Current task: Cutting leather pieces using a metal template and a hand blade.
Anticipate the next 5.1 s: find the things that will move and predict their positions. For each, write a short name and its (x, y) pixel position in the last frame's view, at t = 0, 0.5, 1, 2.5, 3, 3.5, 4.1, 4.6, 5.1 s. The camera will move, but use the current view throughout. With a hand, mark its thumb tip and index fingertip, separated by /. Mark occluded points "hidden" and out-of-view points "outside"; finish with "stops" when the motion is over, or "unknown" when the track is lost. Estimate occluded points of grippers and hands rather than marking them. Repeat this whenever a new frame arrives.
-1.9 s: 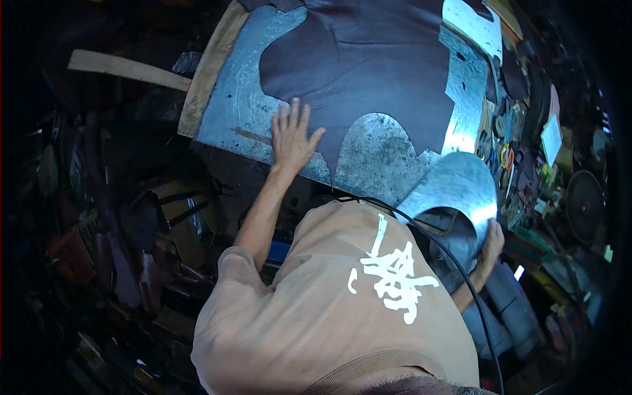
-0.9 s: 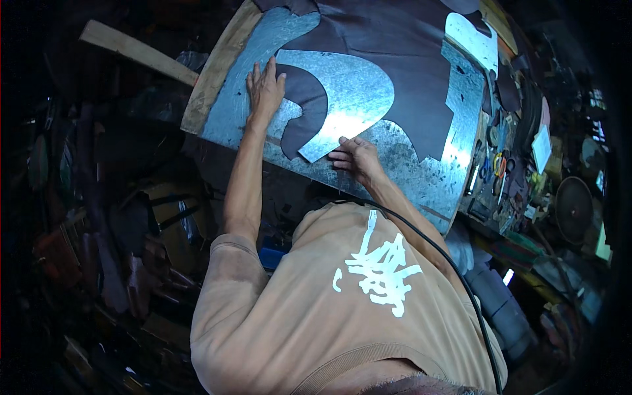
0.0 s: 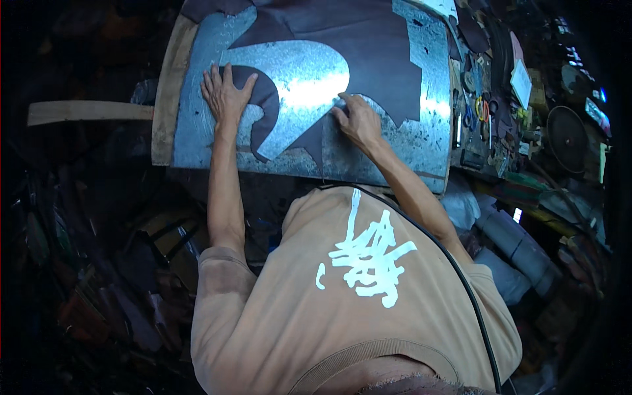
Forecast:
arch-shaped metal template: (312, 79) (309, 81) (308, 79) (341, 64) (339, 63) (415, 86) (509, 67) (488, 75) (531, 151)
large dark brown leather hide: (341, 30) (341, 30) (341, 30) (341, 30) (341, 30) (332, 11) (286, 77) (286, 82) (311, 65)
left hand: (255, 77)/(227, 63) (264, 73)/(233, 63) (226, 44)/(212, 38) (296, 139)/(285, 123) (299, 137)/(289, 122) (273, 132)/(251, 123) (191, 248)/(185, 244) (232, 151)/(233, 148) (432, 63)/(426, 44)
right hand: (332, 109)/(337, 97) (345, 98)/(354, 72) (339, 97)/(349, 63) (385, 96)/(391, 84) (389, 95)/(394, 84) (445, 133)/(440, 127) (474, 120)/(478, 114) (465, 124)/(469, 114) (478, 194)/(488, 186)

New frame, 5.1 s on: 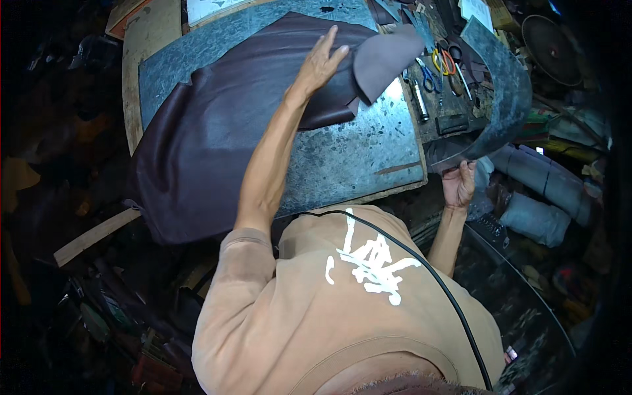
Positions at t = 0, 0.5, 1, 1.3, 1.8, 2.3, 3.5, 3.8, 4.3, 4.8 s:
arch-shaped metal template: (510, 91) (485, 82) (388, 36) (301, 108) (300, 100) (297, 99) (287, 100) stops
large dark brown leather hide: (242, 114) (258, 113) (259, 114) (236, 119) stops
left hand: (347, 51)/(336, 30) (318, 121)/(308, 97) (365, 221)/(364, 203) (301, 194)/(294, 186) (264, 174)/(256, 161) (263, 187)/(254, 176) (264, 187)/(250, 178) (265, 186)/(251, 180) (264, 186)/(251, 180) (263, 186)/(258, 181)
right hand: (462, 166)/(471, 152) (454, 169)/(465, 159) (430, 118)/(423, 100) (357, 135)/(360, 127) (354, 136)/(358, 122) (365, 159)/(369, 143) stops

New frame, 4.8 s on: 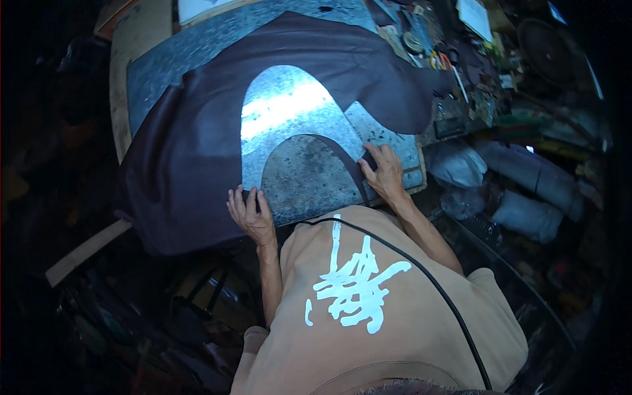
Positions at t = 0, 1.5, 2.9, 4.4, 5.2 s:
metal-handled hand blade: hidden hidden (422, 81) (311, 131) (335, 138)
left hand: (261, 193)/(254, 188) (260, 153)/(252, 150) (267, 139)/(255, 142) (288, 127)/(273, 114) (322, 143)/(312, 125)
right hand: (363, 162)/(368, 145) (439, 59)/(435, 57) (420, 91)/(418, 79) (323, 129)/(313, 126) (344, 140)/(336, 134)

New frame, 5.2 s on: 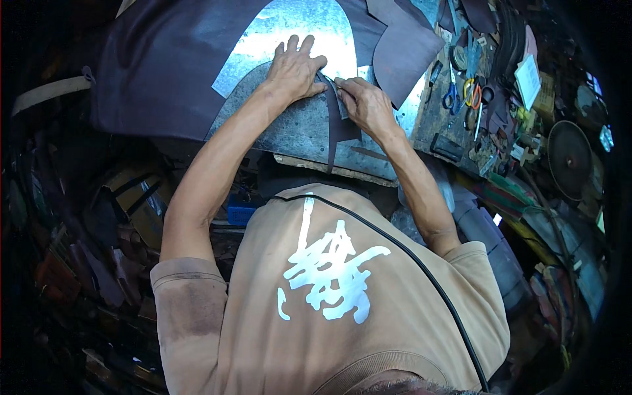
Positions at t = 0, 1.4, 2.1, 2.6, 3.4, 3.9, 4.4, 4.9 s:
metal-handled hand blade: (335, 86) (351, 139) (357, 116) (362, 115) (364, 127) (366, 123) (433, 213) (237, 94)
left hand: (319, 86)/(319, 63) (328, 91)/(324, 61) (332, 111)/(329, 54) (328, 111)/(328, 54) (335, 48)/(319, 22) (322, 39)/(321, 29) (230, 63)/(242, 53) (235, 68)/(262, 39)
right hand: (343, 92)/(339, 83) (350, 140)/(353, 130) (368, 122)/(356, 113) (375, 112)/(368, 109) (347, 129)/(370, 122) (352, 124)/(363, 129) (426, 206)/(434, 207) (245, 106)/(239, 88)

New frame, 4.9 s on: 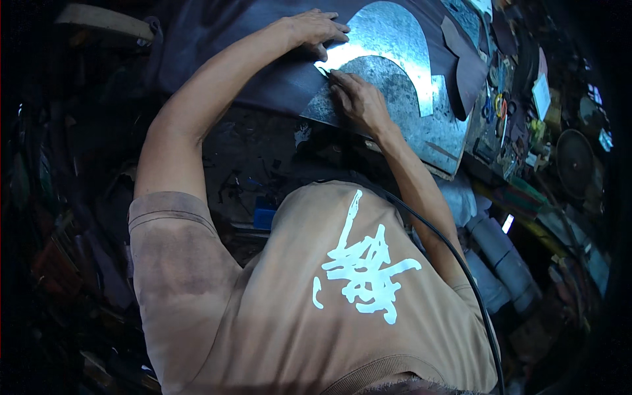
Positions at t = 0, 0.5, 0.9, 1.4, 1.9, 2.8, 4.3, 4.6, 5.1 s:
metal-handled hand blade: (331, 78) (325, 74) (323, 72) (337, 89) (406, 92) (318, 51) (341, 25) (355, 12) (369, 2)
left hand: (318, 56)/(346, 36) (318, 59)/(346, 38) (319, 62)/(347, 37) (314, 64)/(345, 37) (351, 65)/(340, 49) (398, 71)/(352, 41) stops
right hand: (338, 91)/(334, 73) (333, 85)/(329, 69) (332, 85)/(326, 71) (345, 100)/(341, 88) (406, 99)/(403, 88) (323, 50)/(310, 48) (347, 22)/(337, 21) (358, 10)/(348, 8) (372, 2)/outside

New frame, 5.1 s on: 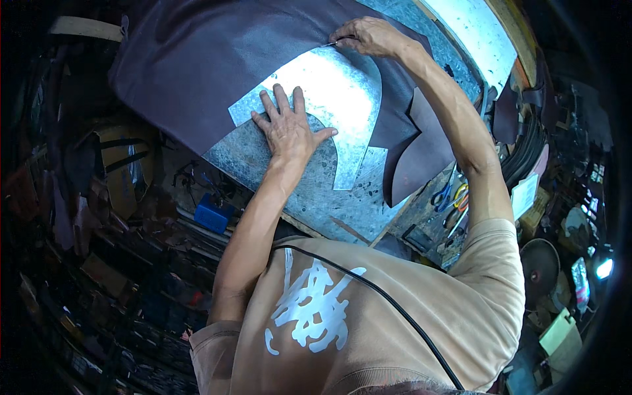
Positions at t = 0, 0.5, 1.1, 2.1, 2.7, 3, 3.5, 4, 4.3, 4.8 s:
arch-shaped metal template: (334, 84) (334, 84) (334, 84) (334, 84) (334, 84) (334, 84) (334, 84) (339, 83) (340, 84) (230, 40)
metal-handled hand blade: (339, 41) (359, 46) (386, 69) (386, 114) (364, 173) (358, 197) (426, 204) (420, 220) stops
right hand: (340, 43)/(335, 35) (362, 49)/(358, 42) (384, 71)/(384, 64) (381, 111)/(384, 108) (362, 170)/(363, 167) (354, 195)/(356, 192) (422, 199)/(434, 197) (344, 170)/(362, 159) (344, 159)/(376, 150) (354, 163)/(371, 150)

